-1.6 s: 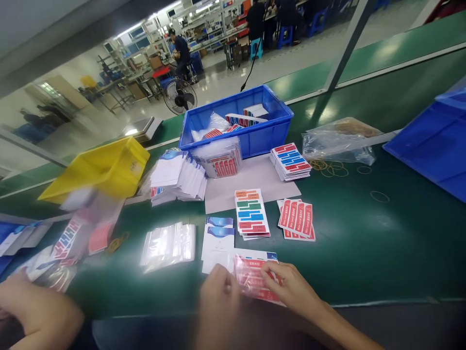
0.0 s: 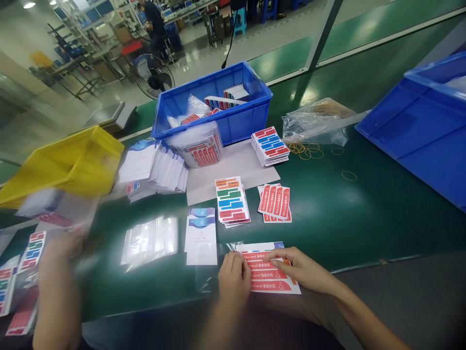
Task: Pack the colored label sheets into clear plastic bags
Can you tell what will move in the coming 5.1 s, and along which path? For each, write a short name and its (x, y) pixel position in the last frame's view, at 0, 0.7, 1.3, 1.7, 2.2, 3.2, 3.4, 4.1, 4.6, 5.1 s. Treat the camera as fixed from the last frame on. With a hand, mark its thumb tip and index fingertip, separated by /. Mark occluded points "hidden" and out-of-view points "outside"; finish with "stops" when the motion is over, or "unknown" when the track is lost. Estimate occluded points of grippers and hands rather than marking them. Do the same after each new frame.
red label sheet set with leaflet: (266, 269) (251, 269) (210, 266) (237, 260) (242, 260) (261, 240) (262, 235) (232, 148) (203, 155) (202, 158)
clear plastic zip bag: (213, 272) (212, 261) (210, 263) (234, 259) (241, 260) (260, 240) (261, 234) (232, 146) (203, 153) (202, 155)
bagged label set with leaflet: (203, 154) (203, 154) (203, 154) (203, 154) (203, 154) (207, 178) (207, 176) (200, 151) hidden hidden
left hand: (242, 261)/(247, 266) (236, 263)/(242, 268) (201, 269)/(205, 289) (215, 269)/(205, 253) (226, 266)/(230, 271) (202, 196)/(204, 199) (204, 192)/(205, 196) (186, 132)/(188, 136) (188, 142)/(190, 137) (182, 242)/(181, 240)
right hand: (270, 261)/(263, 263) (257, 261)/(249, 261) (245, 294)/(239, 253) (248, 267)/(243, 270) (256, 261)/(249, 269) (262, 234)/(257, 241) (264, 229)/(259, 234) (231, 121)/(229, 128) (209, 150)/(207, 136) (204, 146)/(214, 150)

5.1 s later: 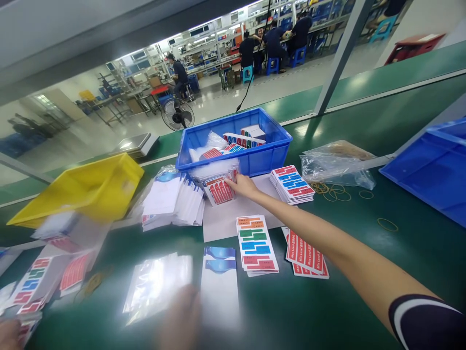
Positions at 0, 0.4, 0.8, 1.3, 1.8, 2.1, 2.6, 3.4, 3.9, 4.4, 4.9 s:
red label sheet set with leaflet: (220, 191) (223, 216) (223, 216) (223, 216) (223, 216) (223, 216) (223, 216) (223, 216) (223, 216) (223, 216) hidden
clear plastic zip bag: (220, 188) (223, 213) (223, 213) (223, 213) (223, 213) (223, 213) (223, 213) (223, 213) (223, 213) (223, 213) hidden
white leaflet with blue header: (220, 295) (220, 295) (219, 296) (226, 347) (230, 342) (235, 341) (235, 341) (296, 342) (298, 348) outside outside
multicolored label sheet: (256, 244) (256, 244) (256, 244) (256, 244) (255, 243) (255, 244) (255, 245) outside (265, 340) (260, 330) (255, 320)
red label sheet: (305, 253) (305, 253) (305, 253) (305, 253) (305, 253) (305, 253) (305, 253) (305, 253) (305, 250) (340, 273) (278, 348)
left hand: (199, 294)/(196, 289) (195, 321)/(195, 314) (187, 347)/(194, 336) (187, 344)/(228, 310) (195, 335)/(228, 301) (196, 332)/(230, 301) (201, 332)/(229, 301) outside/(270, 331) unknown
right hand: (226, 180)/(234, 185) (215, 236)/(218, 217) (224, 333)/(213, 309) (257, 253)/(251, 237) (257, 227)/(257, 221) (257, 227)/(258, 223) (261, 225)/(262, 228) (306, 252)/(309, 243) (319, 234)/(322, 240) (363, 266)/(366, 283) (300, 329)/(289, 309)

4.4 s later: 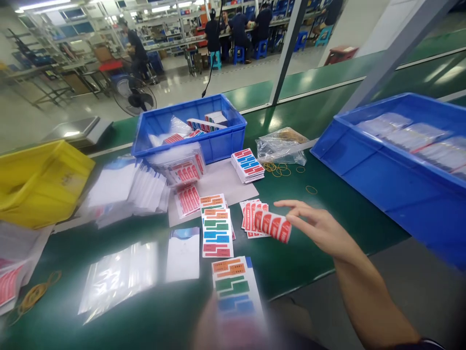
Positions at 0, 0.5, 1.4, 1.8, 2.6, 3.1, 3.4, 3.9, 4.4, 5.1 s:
white leaflet with blue header: (244, 293) (244, 297) (225, 297) (219, 287) (204, 291) stops
multicolored label sheet: (213, 290) (207, 284) (193, 306) (187, 316) (187, 305) (189, 304) (187, 301) (185, 304) stops
red label sheet: (272, 226) (227, 291) (227, 296) (227, 298) (220, 315) (223, 313) stops
clear plastic zip bag: (120, 277) (120, 277) (120, 277) (117, 276) (187, 292) (201, 291) (200, 289) (199, 290) (202, 283) (207, 282)
right hand: (284, 217)/(286, 229) (243, 273)/(236, 261) (236, 293)/(224, 280) (231, 292)/(223, 277) (212, 312)/(203, 312) (217, 303)/(222, 319) (216, 301)/(223, 316) (215, 299)/(219, 314) (220, 304)/(215, 313) (221, 302)/(222, 314)

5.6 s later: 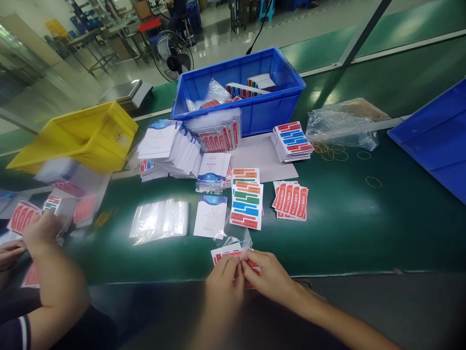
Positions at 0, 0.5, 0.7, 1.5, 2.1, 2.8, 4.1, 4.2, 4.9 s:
white leaflet with blue header: (230, 250) (234, 249) (235, 243) (262, 255) (278, 251) (274, 253) (275, 261) stops
multicolored label sheet: (221, 257) (222, 253) (223, 252) (239, 253) (250, 254) (251, 255) (251, 258) stops
red label sheet: (248, 269) (245, 271) (242, 260) (262, 268) (277, 273) (276, 277) (276, 286) (276, 286) (279, 288)
clear plastic zip bag: (234, 246) (216, 243) (231, 263) (141, 256) (230, 252) (216, 257) (220, 259) stops
left hand: (240, 267)/(250, 264) (232, 268)/(238, 277) (244, 275)/(252, 282) (144, 273)/(143, 280) (238, 261)/(242, 270) (241, 261)/(246, 268) (243, 262)/(247, 268) (243, 263)/(247, 268) (246, 263)/(252, 268)
right hand: (244, 262)/(244, 273) (240, 266)/(237, 272) (244, 258)/(244, 270) (272, 260)/(259, 247) (280, 268)/(269, 265) (278, 269)/(264, 265) (275, 283)/(268, 280) (275, 284)/(268, 281) (280, 282)/(266, 275)

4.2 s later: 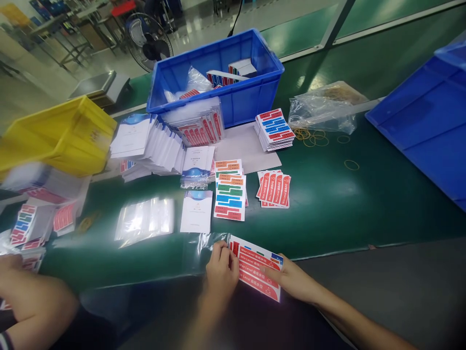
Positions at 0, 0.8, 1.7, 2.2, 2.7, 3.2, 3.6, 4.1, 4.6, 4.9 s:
bagged label set with leaflet: (197, 167) (197, 167) (197, 167) (197, 167) (197, 167) (197, 167) (197, 167) (198, 162) (195, 156) (200, 139)
white leaflet with blue header: (258, 248) (260, 250) (233, 255) (193, 266) (212, 264) (222, 253) (232, 250) (248, 242) (252, 232) (257, 231)
multicolored label sheet: (236, 249) (238, 251) (209, 262) hidden hidden hidden hidden hidden hidden hidden
red label sheet: (259, 272) (261, 275) (238, 283) (233, 276) (228, 267) (222, 258) (237, 252) (254, 244) (257, 234) (262, 233)
clear plastic zip bag: (206, 253) (208, 253) (209, 263) (193, 266) (210, 264) (221, 254) (231, 250) (250, 239) (254, 231) (258, 230)
left hand: (229, 254)/(233, 258) (232, 254)/(237, 258) (230, 274)/(235, 279) (192, 275)/(197, 291) (202, 264)/(188, 247) (209, 254)/(210, 262) (219, 252)/(222, 255) (205, 186)/(204, 178) (193, 168)/(197, 170) (189, 136)/(195, 138)
right hand: (258, 271)/(253, 268) (261, 269)/(250, 263) (237, 264)/(229, 271) (222, 325)/(207, 281) (229, 256)/(223, 261) (230, 245)/(222, 250) (229, 246)/(227, 256) (255, 222)/(255, 232) (258, 214)/(258, 224) (261, 212)/(261, 223)

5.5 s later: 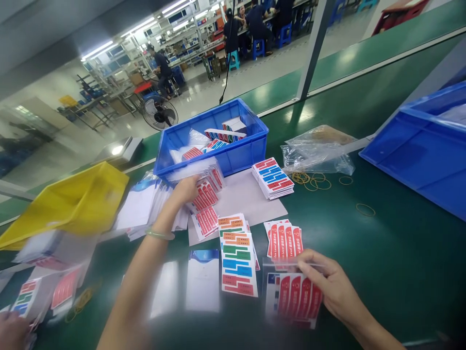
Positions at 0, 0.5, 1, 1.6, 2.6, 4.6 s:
red label sheet set with leaflet: (206, 222) (207, 219) (205, 211) (195, 209) (205, 227) (210, 183)
clear plastic zip bag: (205, 220) (206, 217) (203, 209) (195, 207) (205, 224) (210, 182)
bagged label set with leaflet: (203, 194) (195, 182) (195, 182) hidden hidden hidden
white leaflet with blue header: (291, 296) (262, 211) (226, 180) hidden hidden hidden
red label sheet: (299, 297) (267, 209) (229, 180) (205, 180) (208, 188) hidden
clear plastic zip bag: (293, 292) (262, 206) (226, 177) (203, 177) (206, 185) hidden
left hand: (198, 185)/(201, 183) (206, 205)/(203, 203) (199, 198)/(201, 194) (196, 185)/(201, 187) (201, 222)/(204, 209) (181, 181)/(184, 184)
right hand: (297, 263)/(296, 275) (266, 182)/(264, 188) (229, 159)/(230, 164) (209, 193)/(207, 189) (211, 185)/(211, 177) (218, 184)/(221, 186)

